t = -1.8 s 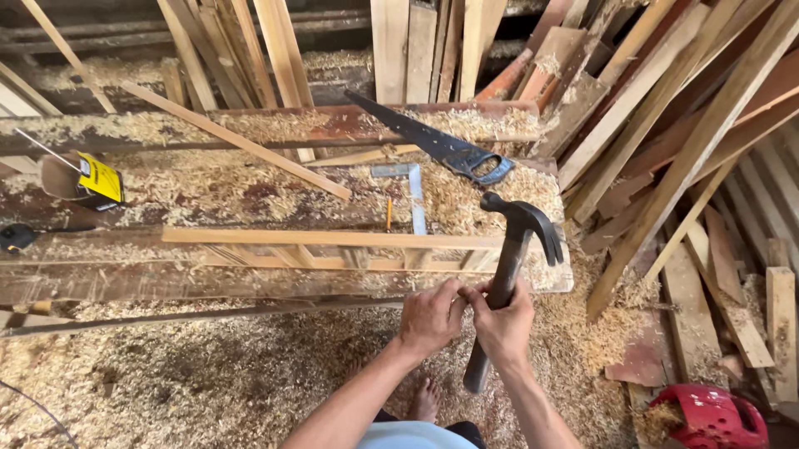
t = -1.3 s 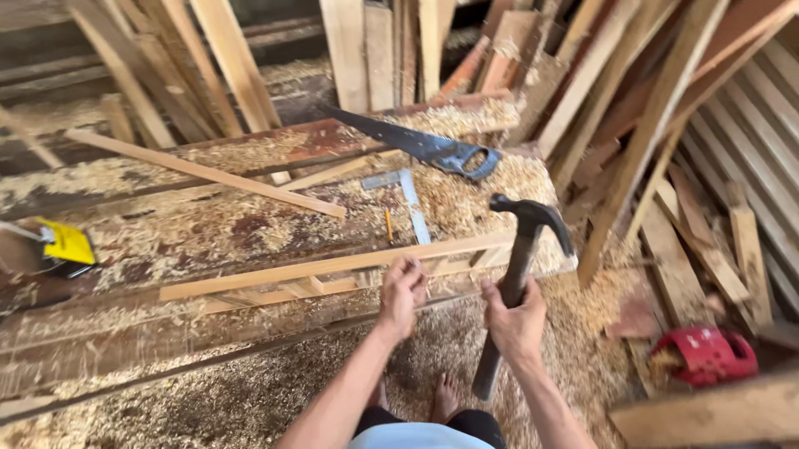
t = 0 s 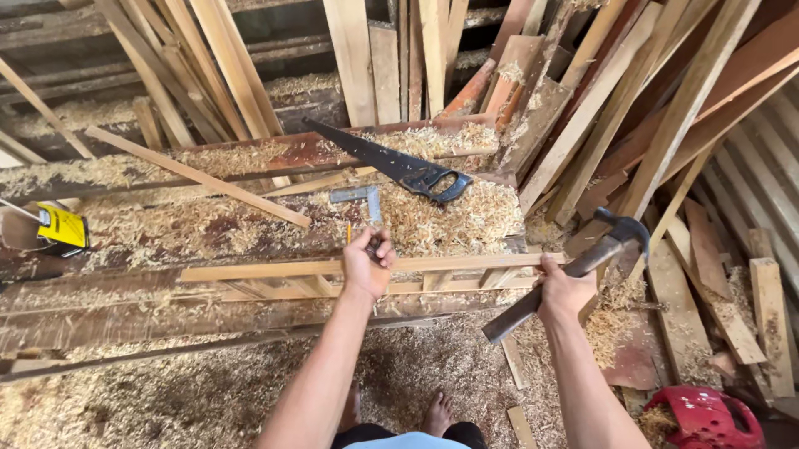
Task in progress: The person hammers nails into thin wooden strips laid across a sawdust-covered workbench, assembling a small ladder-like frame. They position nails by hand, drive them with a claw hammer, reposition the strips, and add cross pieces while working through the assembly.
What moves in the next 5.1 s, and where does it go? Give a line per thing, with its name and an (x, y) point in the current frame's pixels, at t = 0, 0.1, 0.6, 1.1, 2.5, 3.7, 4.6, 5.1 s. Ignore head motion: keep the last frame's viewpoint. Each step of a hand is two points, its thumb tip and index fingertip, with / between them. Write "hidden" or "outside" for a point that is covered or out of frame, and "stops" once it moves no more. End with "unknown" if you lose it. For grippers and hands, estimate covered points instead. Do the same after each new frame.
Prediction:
claw hammer: (582, 266) (582, 265) (570, 289) (523, 296) (483, 401) outside outside outside
small metal nails: (376, 246) (384, 244) (427, 246) (405, 229) (429, 378) outside (471, 448) (468, 442)
left hand: (367, 228)/(372, 230) (383, 225)/(387, 226) (437, 251)/(441, 250) (416, 226)/(417, 231) (419, 350)/(425, 354) (473, 448)/outside outside/(474, 447) (471, 445)/(470, 444)
right hand: (548, 257)/(565, 262) (548, 256)/(567, 265) (544, 285)/(551, 293) (498, 302)/(508, 315) (443, 414)/(461, 418) outside outside outside

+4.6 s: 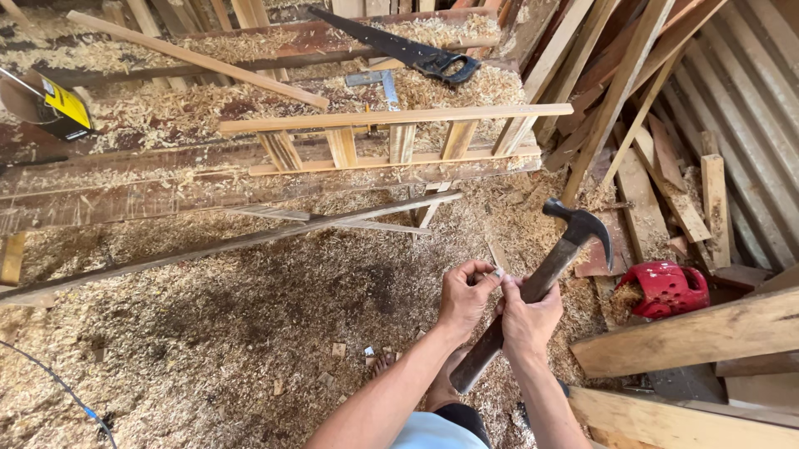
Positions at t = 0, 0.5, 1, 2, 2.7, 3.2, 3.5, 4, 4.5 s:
claw hammer: (544, 277) (539, 274) (535, 269) (527, 250) (518, 212) (560, 190) (549, 184) (534, 141) (514, 140)
small metal nails: (497, 273) (493, 270) (488, 266) (482, 255) (463, 185) (452, 142) (447, 134) hidden hidden
left hand: (501, 275)/(498, 275) (496, 272)/(495, 273) (492, 268)/(490, 269) (483, 258)/(482, 258) (474, 221)/(475, 217) (453, 148)/(455, 145) (455, 133)/(458, 133) (458, 139)/(460, 140) (461, 143)/(461, 148)
right hand: (506, 276)/(523, 280) (502, 272)/(519, 276) (500, 269)/(516, 273) (492, 255)/(508, 257) (490, 218)/(496, 224) (538, 198)/(546, 207) (528, 194)/(537, 202) (524, 157)/(532, 130) (504, 155)/(512, 126)

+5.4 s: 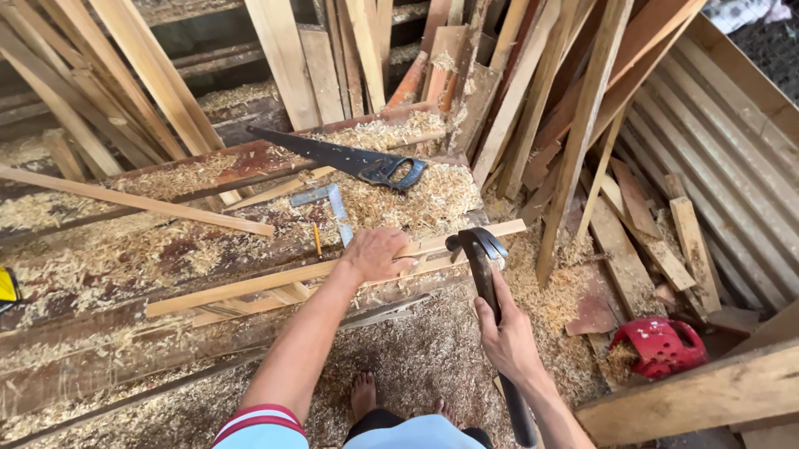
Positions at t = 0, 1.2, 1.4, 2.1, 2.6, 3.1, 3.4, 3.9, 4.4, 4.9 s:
claw hammer: (487, 293) (421, 315) (421, 316) (474, 297) (469, 288) (457, 280) (514, 279) (455, 285) (462, 275) (459, 249)
left hand: (410, 258)/(390, 254) (412, 262)/(395, 252) (411, 261)/(394, 254) (409, 264)/(394, 262) (412, 264)/(395, 261) (405, 260)/(400, 260) (415, 265)/(398, 262) (418, 261)/(396, 258) (424, 261)/(401, 252) (388, 226)/(401, 232)
right hand: (479, 300)/(494, 262) (419, 316)/(426, 302) (419, 320)/(428, 312) (469, 307)/(470, 314) (463, 293)/(465, 304) (450, 274)/(456, 273) (483, 295)/(480, 286) (455, 279)/(455, 285) (454, 275)/(454, 285) (432, 266)/(442, 263)

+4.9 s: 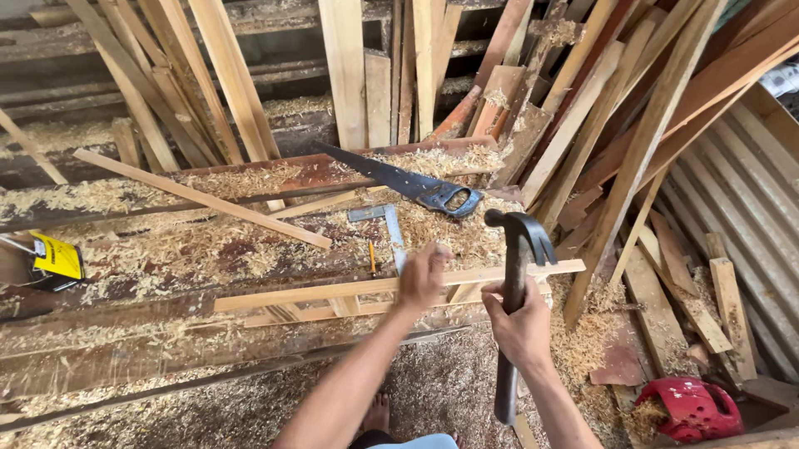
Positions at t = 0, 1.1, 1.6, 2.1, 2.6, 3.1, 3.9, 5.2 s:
claw hammer: (514, 284) (499, 320) (477, 314) (475, 312) (471, 306) (451, 324) (521, 340) (512, 329)
wooden ladder-like frame: (396, 293) (396, 293) (396, 293) (396, 293) (396, 293) (396, 293) (444, 289) (457, 287)
small metal nails: hidden (463, 335) (435, 307) (410, 283) hidden hidden hidden hidden
left hand: (442, 252)/(449, 259) (467, 342)/(467, 342) (418, 290)/(419, 291) (416, 282)/(421, 280) (419, 285)/(421, 290) (413, 282)/(419, 285) (448, 281)/(438, 284) (453, 288)/(440, 284)
right hand: (485, 298)/(495, 296) (477, 333)/(488, 326) (453, 322)/(464, 331) (467, 316)/(467, 323) (457, 313)/(460, 304) (447, 321)/(450, 316) (514, 334)/(513, 341) (502, 327)/(503, 329)

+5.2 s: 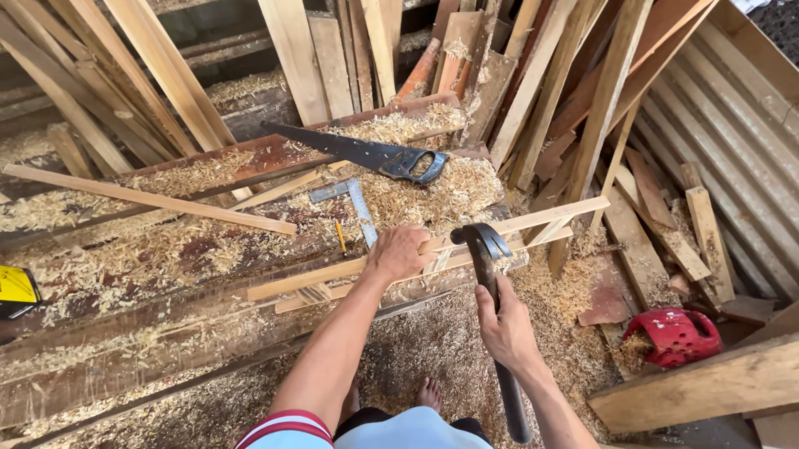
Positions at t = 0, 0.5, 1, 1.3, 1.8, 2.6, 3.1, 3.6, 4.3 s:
claw hammer: (489, 289) (487, 278) (479, 282) (506, 274) (484, 278) (456, 274) (495, 276) (478, 263) (463, 264)
left hand: (431, 255)/(417, 254) (430, 250)/(420, 254) (436, 258)/(424, 258) (434, 243)/(428, 243) (410, 213)/(416, 212) (424, 265)/(444, 269) (354, 253)/(358, 248) (352, 262)/(355, 260) (373, 281)/(365, 281)
right hand: (479, 289)/(482, 290) (481, 286)/(477, 286) (472, 279)/(480, 284) (493, 286)/(487, 280) (473, 279)/(475, 288) (434, 291)/(443, 285) (468, 282)/(482, 276) (451, 274)/(462, 268) (437, 272)/(448, 268)

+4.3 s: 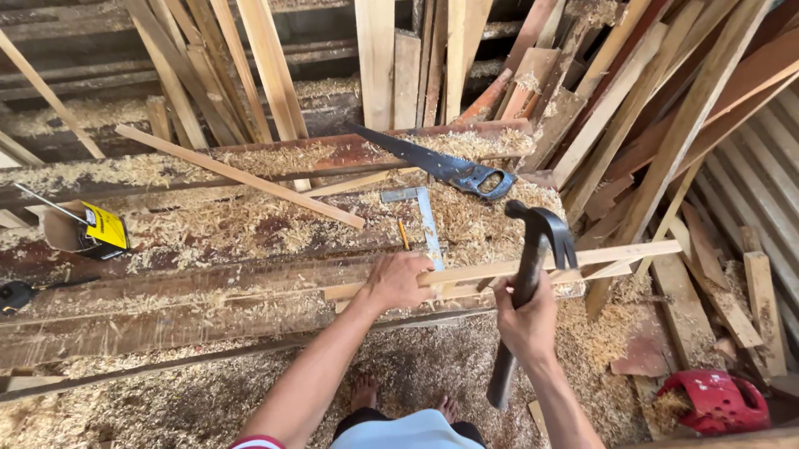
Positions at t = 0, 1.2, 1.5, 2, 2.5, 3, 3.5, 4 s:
claw hammer: (526, 281) (508, 291) (508, 290) (511, 311) (505, 317) (494, 324) (501, 322) (491, 325)
left hand: (421, 285)/(415, 284) (447, 276)/(452, 275) (447, 278)/(450, 279) (452, 280)/(449, 286) (447, 276)/(448, 283) (444, 282)/(447, 269) (445, 276)/(450, 280) (431, 257)/(437, 261)
right hand: (499, 284)/(510, 282) (494, 294)/(495, 298) (504, 294)/(504, 307) (504, 319)/(508, 313) (494, 327)/(496, 311) (489, 324)/(490, 312) (494, 319)/(497, 301) (483, 324)/(491, 319)

